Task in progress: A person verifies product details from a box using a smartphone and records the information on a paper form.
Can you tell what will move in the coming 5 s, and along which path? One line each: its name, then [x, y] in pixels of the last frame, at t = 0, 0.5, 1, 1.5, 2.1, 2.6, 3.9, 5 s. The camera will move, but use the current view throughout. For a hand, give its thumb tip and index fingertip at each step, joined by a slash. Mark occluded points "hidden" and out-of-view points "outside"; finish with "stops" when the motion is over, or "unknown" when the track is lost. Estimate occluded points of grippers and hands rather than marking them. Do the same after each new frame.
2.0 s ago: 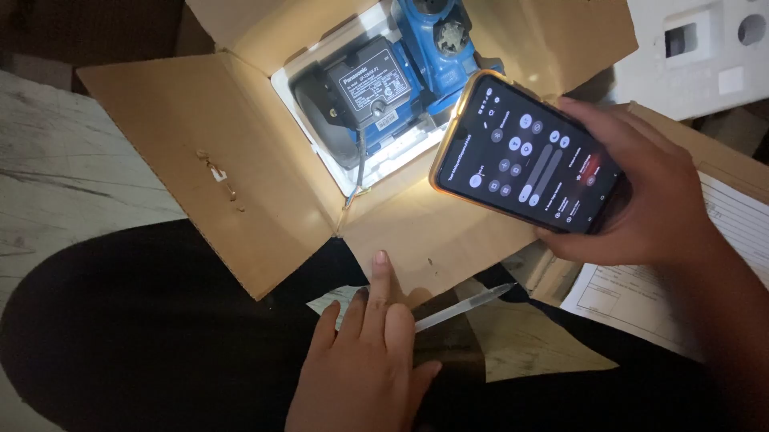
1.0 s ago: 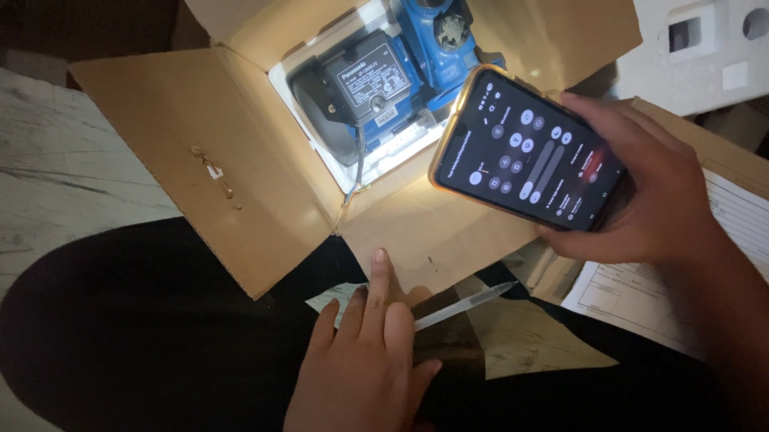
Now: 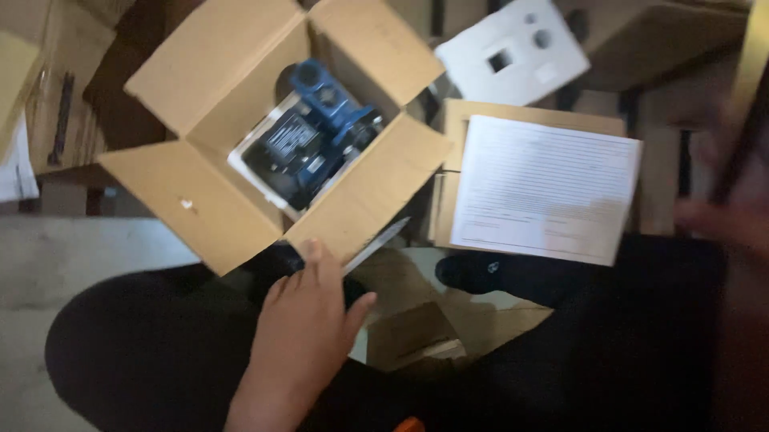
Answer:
smartphone in orange case: [743, 114] [579, 405] [574, 413] [568, 423] stops
clear pen with black cap: [364, 253] [351, 220] [505, 294] [542, 316] [584, 256] [685, 136] [601, 216] [591, 211]
white paper form: [544, 190] [544, 190] [544, 190] [544, 190] [544, 190] [549, 194] [519, 239] [517, 238]
open cardboard box with blue pump: [288, 144] [289, 121] [325, 100] stops
left hand: [371, 300]/[329, 262] [364, 265]/[322, 271] [497, 327]/[463, 327] [533, 354]/[523, 364] [545, 322]/[550, 303] [517, 280]/[529, 218] [485, 277]/[500, 227] [486, 273]/[500, 227]
right hand: [675, 216]/[734, 92] [626, 413]/[623, 395] unknown

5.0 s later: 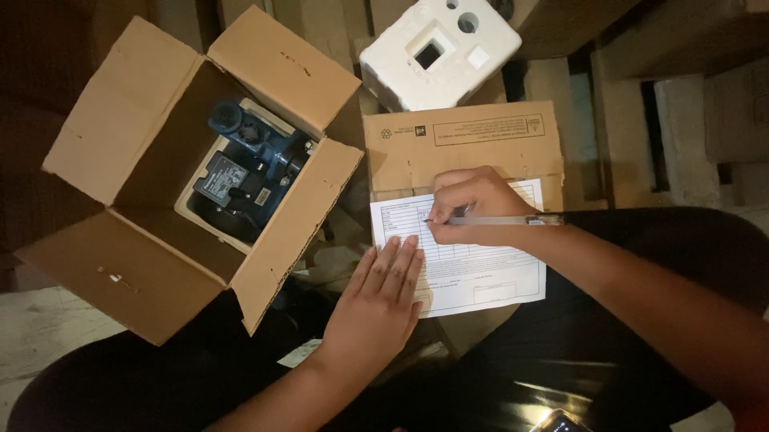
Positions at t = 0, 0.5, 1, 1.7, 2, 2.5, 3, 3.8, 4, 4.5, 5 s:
clear pen with black cap: [496, 220] [497, 222] [498, 224] [503, 222] [503, 222] [506, 221] [512, 222] stops

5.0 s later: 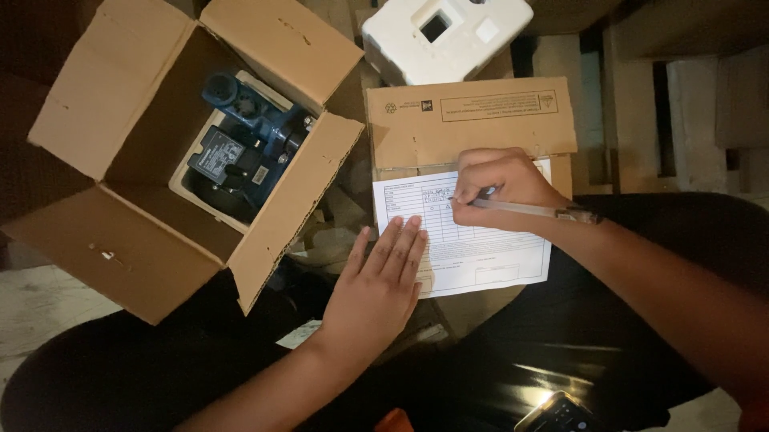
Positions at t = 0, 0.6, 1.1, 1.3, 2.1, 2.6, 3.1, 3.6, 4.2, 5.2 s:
clear pen with black cap: [525, 208] [545, 211] [513, 219] [500, 222] [490, 227] [494, 227] [494, 226] [494, 225] [509, 217] [559, 205]
left hand: [419, 277]/[423, 232] [399, 267]/[409, 226] [410, 281]/[424, 233] [408, 276]/[422, 229] [411, 281]/[420, 235] [411, 279]/[421, 234] [410, 279]/[420, 235] [409, 280]/[421, 234] [408, 274]/[418, 232] [425, 281]/[420, 219]
right hand: [448, 206]/[469, 210] [473, 177]/[489, 182] [461, 185]/[456, 177] [444, 182]/[445, 180] [439, 187]/[439, 185] [442, 182]/[442, 182] [442, 181]/[441, 181] [444, 188]/[442, 182] [452, 182]/[448, 178] [493, 170]/[476, 165]

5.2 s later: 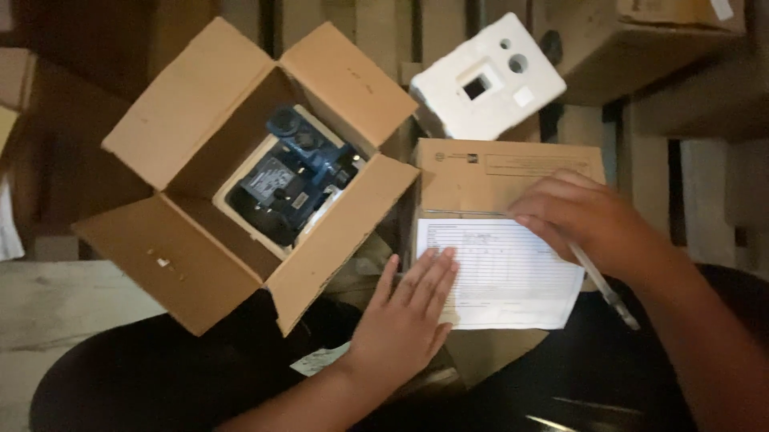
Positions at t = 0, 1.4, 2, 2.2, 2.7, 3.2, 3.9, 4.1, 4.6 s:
clear pen with black cap: [589, 266] [626, 244] [567, 239] [573, 233] [568, 263] [568, 245] [561, 241] stops
white paper form: [502, 272] [523, 242] [513, 233] [511, 231] [503, 233] [504, 236] [490, 237] stops
left hand: [452, 322]/[455, 263] [431, 219]/[422, 213] [447, 250]/[446, 212] [443, 250]/[445, 210] [453, 273]/[464, 229] [451, 273]/[461, 229] [401, 247]/[399, 250] [340, 185]/[333, 178] [399, 241]/[353, 190]
right hand: [529, 226]/[511, 219] [565, 187]/[563, 173] [502, 209]/[496, 190] [504, 208]/[499, 190] [494, 223]/[490, 217] [505, 206]/[502, 208] [490, 209]/[490, 198] stops

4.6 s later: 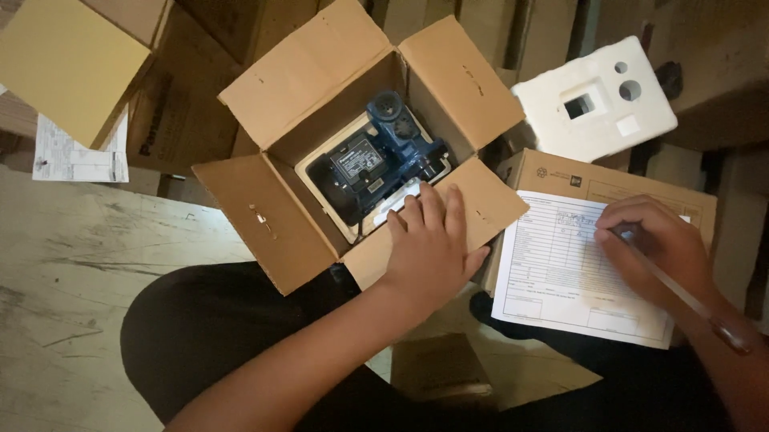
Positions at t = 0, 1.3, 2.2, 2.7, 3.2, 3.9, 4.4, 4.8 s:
clear pen with black cap: [675, 288] [681, 287] [677, 284] [680, 287] [673, 281] [690, 297] [675, 331] [681, 337]
white paper form: [590, 269] [590, 269] [590, 269] [590, 269] [590, 269] [590, 269] [592, 288] [582, 302]
left hand: [486, 249]/[451, 188] [373, 145]/[367, 97] [376, 162]/[389, 123] [344, 115]/[333, 142] [313, 152]/[322, 117] [467, 195]/[469, 210] [554, 345]/[597, 325] [541, 348]/[579, 330]
right hand: [599, 236]/[600, 229] [599, 236]/[602, 228] [599, 235]/[602, 226] [599, 234]/[602, 228] [599, 231]/[603, 229] [602, 236]/[603, 229] [597, 270]/[595, 268] [594, 278]/[597, 278]

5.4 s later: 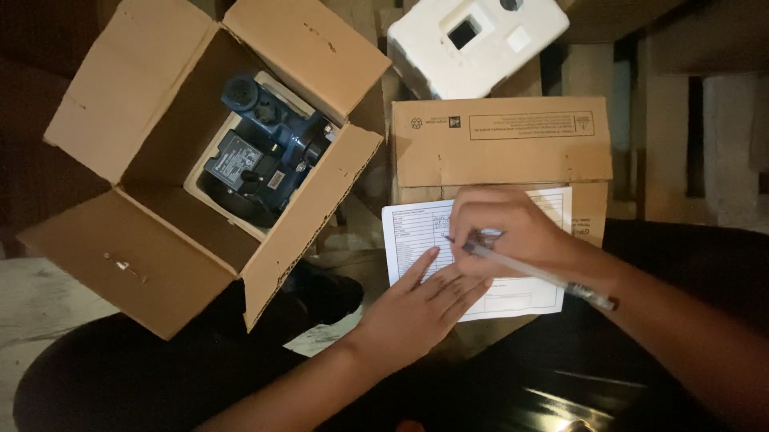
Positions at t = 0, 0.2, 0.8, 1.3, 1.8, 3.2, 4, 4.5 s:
clear pen with black cap: [531, 271] [525, 265] [525, 259] [551, 241] [539, 258] [533, 246] [540, 242] [531, 262]
white paper form: [476, 256] [474, 256] [475, 256] [475, 258] [436, 255] [434, 257] [433, 257] [456, 251]
left hand: [450, 305]/[489, 281] [451, 305]/[487, 282] [452, 306]/[486, 281] [448, 305]/[484, 278] [431, 308]/[452, 274] [428, 309]/[454, 276] [428, 312]/[454, 276] [440, 304]/[469, 273]
right hand: [449, 246]/[461, 250] [442, 246]/[466, 251] [443, 244]/[461, 247] [458, 237]/[477, 242] [452, 245]/[467, 246] [449, 242]/[464, 241] [454, 240]/[466, 239] [441, 248]/[458, 252]

